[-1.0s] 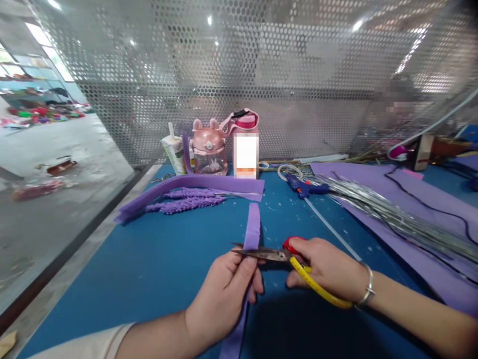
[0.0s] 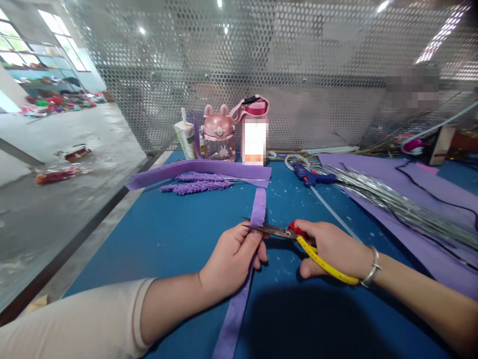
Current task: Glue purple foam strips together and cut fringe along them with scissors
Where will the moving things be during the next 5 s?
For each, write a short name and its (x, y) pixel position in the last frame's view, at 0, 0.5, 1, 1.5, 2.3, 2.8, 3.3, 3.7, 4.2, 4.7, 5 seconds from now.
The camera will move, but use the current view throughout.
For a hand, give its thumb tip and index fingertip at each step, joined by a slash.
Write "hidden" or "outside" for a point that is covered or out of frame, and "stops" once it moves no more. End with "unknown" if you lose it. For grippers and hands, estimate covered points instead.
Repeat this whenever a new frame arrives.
scissors with yellow and red handles: (295, 236) (295, 236) (296, 233) (298, 232) (301, 234) (297, 236) (297, 236) (297, 235) (294, 234) (290, 227) (291, 226)
narrow fringed purple foam strip: (255, 235) (255, 235) (257, 232) (259, 230) (261, 228) (259, 226) (257, 227) (258, 228) (256, 228) (252, 221) (253, 219)
left hand: (263, 229)/(267, 241) (263, 230)/(267, 241) (263, 229)/(269, 238) (263, 229)/(270, 238) (264, 228)/(268, 243) (262, 226)/(267, 243) (259, 228)/(263, 248) (259, 229)/(265, 248) (261, 225)/(267, 246) (260, 221)/(265, 231) (262, 219)/(268, 230)
right hand: (294, 276)/(304, 246) (288, 257)/(302, 247) (291, 252)/(304, 244) (292, 252)/(307, 244) (299, 272)/(306, 241) (294, 270)/(306, 243) (299, 277)/(301, 243) (292, 266)/(303, 243) (287, 252)/(301, 243) (287, 246)/(300, 241) (288, 246)/(303, 239)

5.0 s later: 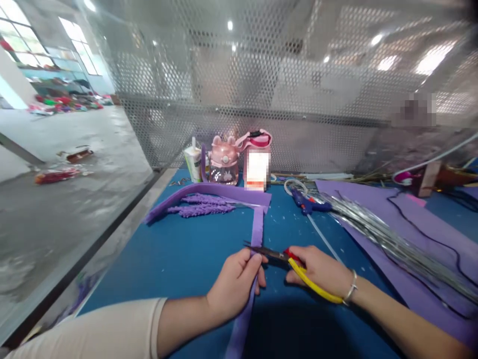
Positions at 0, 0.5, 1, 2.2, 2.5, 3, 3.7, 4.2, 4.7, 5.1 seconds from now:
scissors with yellow and red handles: (290, 260) (296, 268) (295, 270) (295, 267) (308, 267) (304, 272) (295, 268) (290, 260) (288, 263) (289, 265)
narrow fringed purple foam strip: (255, 253) (256, 257) (255, 260) (259, 260) (270, 258) (266, 250) (261, 241) (252, 236) (258, 237) (261, 240)
left hand: (264, 255)/(269, 264) (261, 256)/(264, 269) (261, 257)/(263, 279) (265, 263)/(270, 272) (261, 273)/(281, 275) (272, 275)/(279, 279) (265, 260)/(270, 267) (257, 249)/(259, 262) (260, 254)/(261, 271) (261, 256)/(263, 276)
right hand: (287, 281)/(300, 275) (295, 306)/(302, 274) (295, 311)/(300, 276) (289, 288)/(303, 280) (312, 287)/(320, 287) (315, 288)/(322, 297) (290, 285)/(305, 280) (291, 298)/(294, 266) (285, 297)/(293, 270) (287, 298)/(299, 274)

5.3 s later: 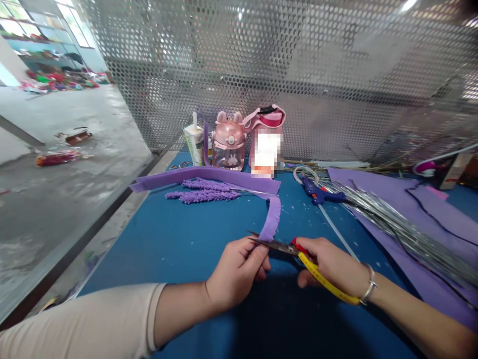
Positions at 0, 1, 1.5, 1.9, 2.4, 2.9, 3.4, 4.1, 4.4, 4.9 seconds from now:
right hand: (292, 281)/(308, 266) (294, 273)/(309, 263) (297, 297)/(307, 263) (292, 289)/(309, 265) (291, 273)/(308, 266) (296, 264)/(308, 265) (295, 292)/(304, 258) (297, 299)/(303, 261) (291, 284)/(307, 265) (288, 268)/(305, 263)

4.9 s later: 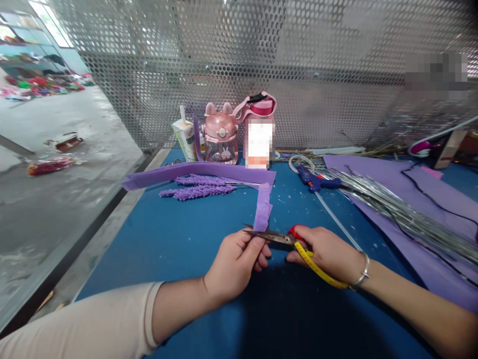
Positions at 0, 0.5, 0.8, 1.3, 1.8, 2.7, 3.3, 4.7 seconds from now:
right hand: (286, 255)/(303, 250) (289, 258)/(306, 252) (289, 258)/(304, 252) (294, 278)/(303, 248) (293, 274)/(307, 251) (293, 261)/(307, 252) (298, 282)/(308, 252) (293, 266)/(305, 257)

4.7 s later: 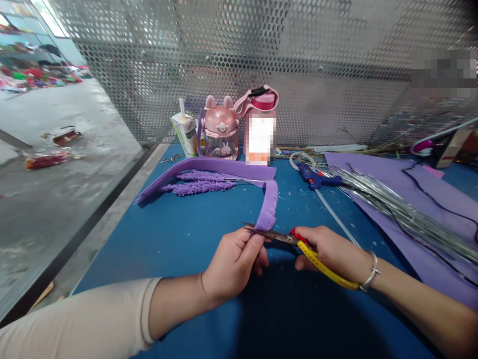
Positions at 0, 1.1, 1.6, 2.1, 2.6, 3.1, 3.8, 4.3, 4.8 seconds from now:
narrow fringed purple foam strip: (267, 214) (259, 210) (264, 212) (264, 213) (262, 211) (260, 209) (262, 212) (263, 212) (259, 207)
left hand: (263, 233)/(268, 255) (261, 230)/(264, 244) (262, 232)/(265, 252) (261, 231)/(266, 250) (264, 235)/(271, 247) (262, 231)/(267, 244) (263, 232)/(267, 252) (262, 232)/(269, 245) (261, 230)/(268, 239)
right hand: (291, 263)/(303, 254) (296, 275)/(306, 246) (290, 263)/(304, 249) (294, 245)/(305, 250) (297, 249)/(307, 252) (297, 276)/(304, 247) (293, 271)/(306, 251) (293, 260)/(304, 253) (290, 252)/(303, 249)

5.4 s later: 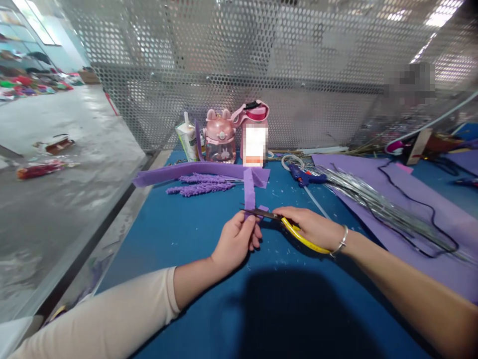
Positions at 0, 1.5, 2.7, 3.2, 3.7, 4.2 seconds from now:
scissors with yellow and red handles: (282, 220) (282, 230) (282, 229) (281, 227) stops
narrow fringed purple foam strip: (249, 197) (260, 208) (259, 205) (251, 201) (257, 204) (256, 201)
left hand: (255, 215)/(259, 221) (260, 223)/(261, 238) (259, 225)/(264, 233) (254, 218)/(258, 230) (258, 221)/(260, 239) (257, 221)/(263, 234)
right hand: (284, 225)/(270, 221) (283, 269)/(266, 228) (275, 241)/(273, 235) (280, 267)/(271, 224) (276, 254)/(272, 232) (275, 242)/(274, 235)

